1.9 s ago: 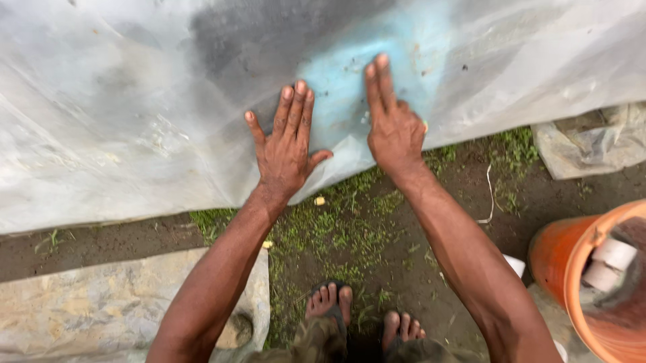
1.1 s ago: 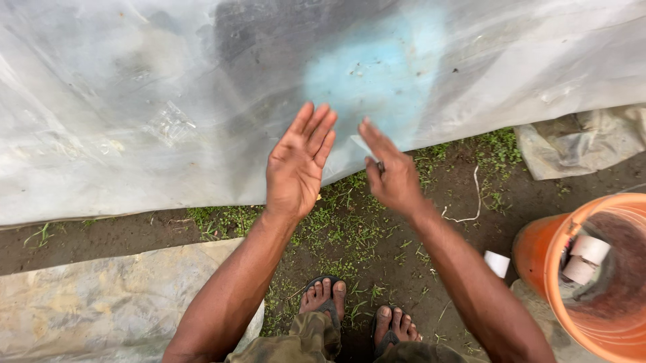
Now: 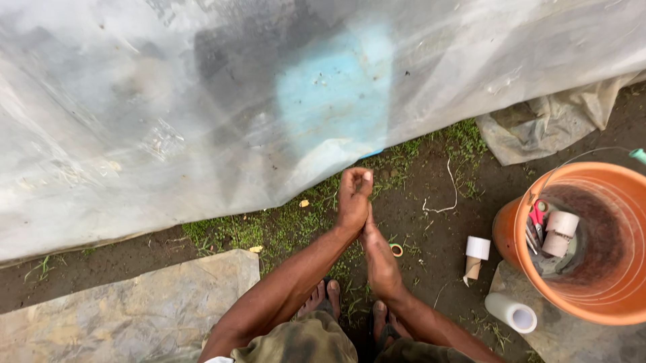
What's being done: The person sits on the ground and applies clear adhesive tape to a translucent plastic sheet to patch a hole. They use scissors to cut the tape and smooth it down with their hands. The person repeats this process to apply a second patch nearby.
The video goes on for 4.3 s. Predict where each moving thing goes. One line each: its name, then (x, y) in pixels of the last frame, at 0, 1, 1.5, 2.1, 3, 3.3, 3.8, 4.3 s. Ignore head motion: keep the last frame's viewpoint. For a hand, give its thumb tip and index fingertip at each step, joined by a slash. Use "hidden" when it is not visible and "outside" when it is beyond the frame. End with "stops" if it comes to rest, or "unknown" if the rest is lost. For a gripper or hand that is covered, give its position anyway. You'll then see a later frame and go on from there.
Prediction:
white tape roll with dangling cardboard core: (477, 249) (477, 249) (477, 249) (435, 263) (359, 256) (346, 239) (346, 230) (337, 237)
left hand: (369, 177)/(369, 177) (382, 196)/(388, 185) (343, 190)/(376, 184) (369, 250)/(370, 240) (363, 259)/(370, 243) (358, 250)/(355, 242) (356, 242)/(353, 235) (353, 242)/(348, 235)
right hand: (375, 229)/(369, 207) (400, 227)/(384, 204) (399, 254)/(412, 237) (448, 271)/(455, 248) (378, 265)/(387, 232) (393, 272)/(388, 276) outside (435, 349)/(418, 349)

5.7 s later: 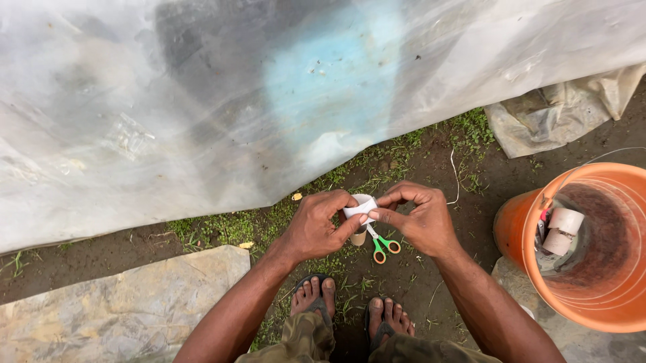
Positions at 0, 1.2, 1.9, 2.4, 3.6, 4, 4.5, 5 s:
white tape roll with dangling cardboard core: (360, 209) (364, 222) (353, 212) (347, 207) (298, 164) (270, 121) (265, 112) (259, 103)
left hand: (365, 219)/(356, 212) (355, 232)/(364, 229) (344, 220)/(350, 219) (334, 210)/(342, 214) (301, 170)/(296, 169) (273, 127)/(267, 128) (272, 116)/(265, 116) (267, 107)/(259, 109)
right hand: (374, 213)/(377, 206) (376, 209)/(375, 210) (369, 200)/(369, 202) (365, 198)/(367, 199) (328, 148)/(337, 148) (293, 91)/(304, 87) (286, 77)/(298, 79) (278, 70)/(287, 71)

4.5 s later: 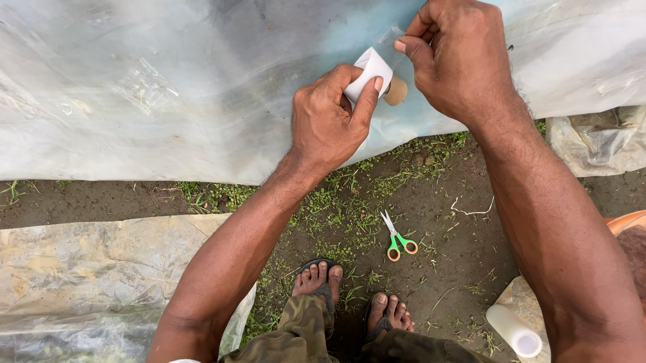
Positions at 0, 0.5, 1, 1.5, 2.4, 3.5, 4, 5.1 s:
white tape roll with dangling cardboard core: (369, 76) (367, 64) (366, 62) (364, 64) (370, 62) (379, 67) (377, 70) (376, 72)
left hand: (380, 83)/(369, 81) (377, 71)/(364, 71) (374, 69)/(362, 69) (372, 70)/(361, 70) (377, 69)/(366, 72) (383, 73)/(372, 72) (380, 77)/(372, 75) (380, 78)/(370, 78)
right hand: (404, 40)/(418, 45) (400, 28)/(412, 32) (400, 23)/(411, 31) (398, 26)/(410, 36) (412, 36)/(421, 32) (417, 38)/(447, 38) (431, 15)/(437, 43) (400, 50)/(433, 48)

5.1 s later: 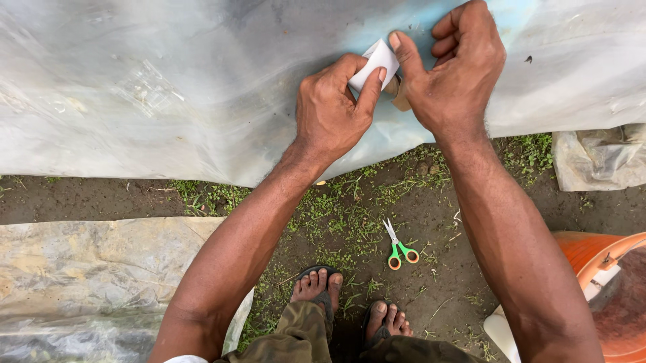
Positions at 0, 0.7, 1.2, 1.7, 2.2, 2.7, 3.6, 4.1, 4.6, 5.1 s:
white tape roll with dangling cardboard core: (376, 66) (369, 65) (373, 70) (369, 72) (371, 80) (376, 73) (382, 71) (403, 90) (383, 83) (405, 89)
green-handled scissors: (396, 244) (396, 244) (396, 244) (396, 244) (396, 244) (401, 239) (416, 227) (537, 27) outside (474, 100)
left hand: (381, 71)/(370, 72) (372, 72)/(364, 72) (374, 74)/(365, 73) (374, 77)/(363, 76) (376, 81)/(367, 76) (382, 78)/(378, 83) (388, 86)/(385, 76) (408, 106)/(400, 98) (392, 94)/(385, 97) (407, 100)/(404, 100)
right hand: (400, 40)/(436, 36) (402, 48)/(440, 34) (421, 38)/(445, 41) (404, 56)/(437, 40) (407, 66)/(437, 52) (409, 254)/(414, 241) (425, 247)/(420, 229) (439, 58)/(503, 14) (413, 37)/outside (469, 131)/(459, 112)

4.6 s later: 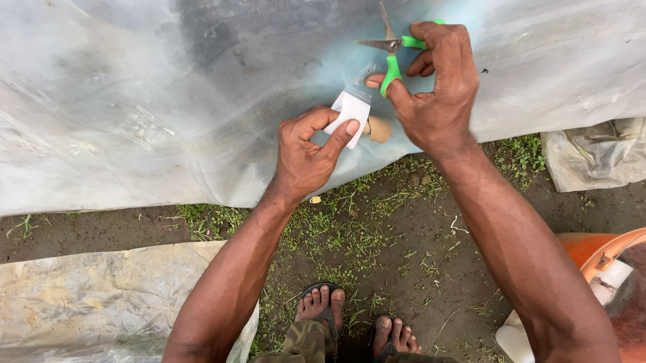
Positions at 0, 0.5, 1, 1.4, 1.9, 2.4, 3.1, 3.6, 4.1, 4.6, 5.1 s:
white tape roll with dangling cardboard core: (349, 117) (369, 123) (379, 130) (383, 134) (373, 144) (345, 183) (327, 202) (321, 201) (315, 198) (311, 198) (347, 232)
green-handled scissors: (395, 46) (428, 133) (428, 135) (428, 135) (409, 126) (434, 164) (421, 100) (398, 90) (402, 74) (412, 107) (421, 279)
left hand: (356, 126)/(353, 129) (370, 131)/(369, 132) (382, 139)/(379, 139) (386, 143)/(384, 141) (374, 152)/(371, 153) (348, 177)/(341, 182) (335, 195)/(333, 199) (329, 195)/(327, 198) (325, 195)/(322, 196) (321, 192)/(319, 196) (341, 226)/(346, 228)
right hand: (376, 78)/(413, 40) (439, 160)/(431, 142) (441, 163)/(433, 144) (441, 164)/(434, 146) (425, 155)/(417, 134) (425, 168)/(428, 157) (390, 84)/(401, 101) (369, 76)/(384, 90) (360, 77)/(388, 95) (379, 89)/(389, 102) (394, 268)/(395, 267)

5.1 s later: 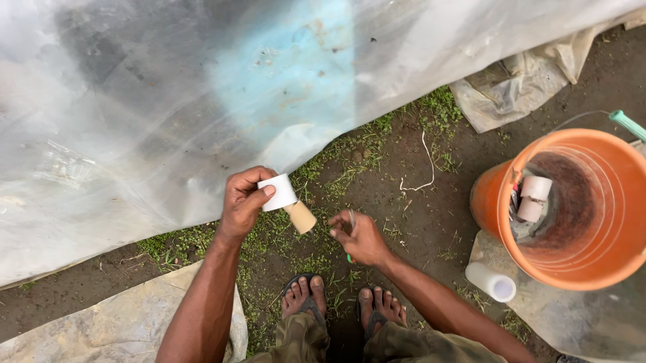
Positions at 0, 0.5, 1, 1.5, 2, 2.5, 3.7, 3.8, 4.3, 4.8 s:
white tape roll with dangling cardboard core: (278, 193) (334, 231) (341, 239) (362, 251) (409, 252) (438, 263) (575, 201) (568, 198) (570, 209) outside
green-handled scissors: (351, 232) (395, 290) (394, 299) (414, 312) (431, 308) (406, 300) (413, 318) (411, 329) (472, 357) outside
left hand: (271, 187)/(277, 190) (333, 237)/(334, 235) (342, 246)/(342, 240) (365, 254)/(364, 252) (414, 257)/(411, 253) (443, 275)/(438, 264) (580, 231)/(579, 205) (573, 229)/(572, 202) (573, 237)/(573, 215) outside
right hand: (331, 230)/(333, 230) (375, 276)/(384, 293) (379, 287)/(379, 298) (401, 298)/(407, 309) (422, 293)/(424, 309) (393, 289)/(394, 304) (400, 305)/(393, 311) (399, 312)/(390, 312) outside/(442, 362) outside

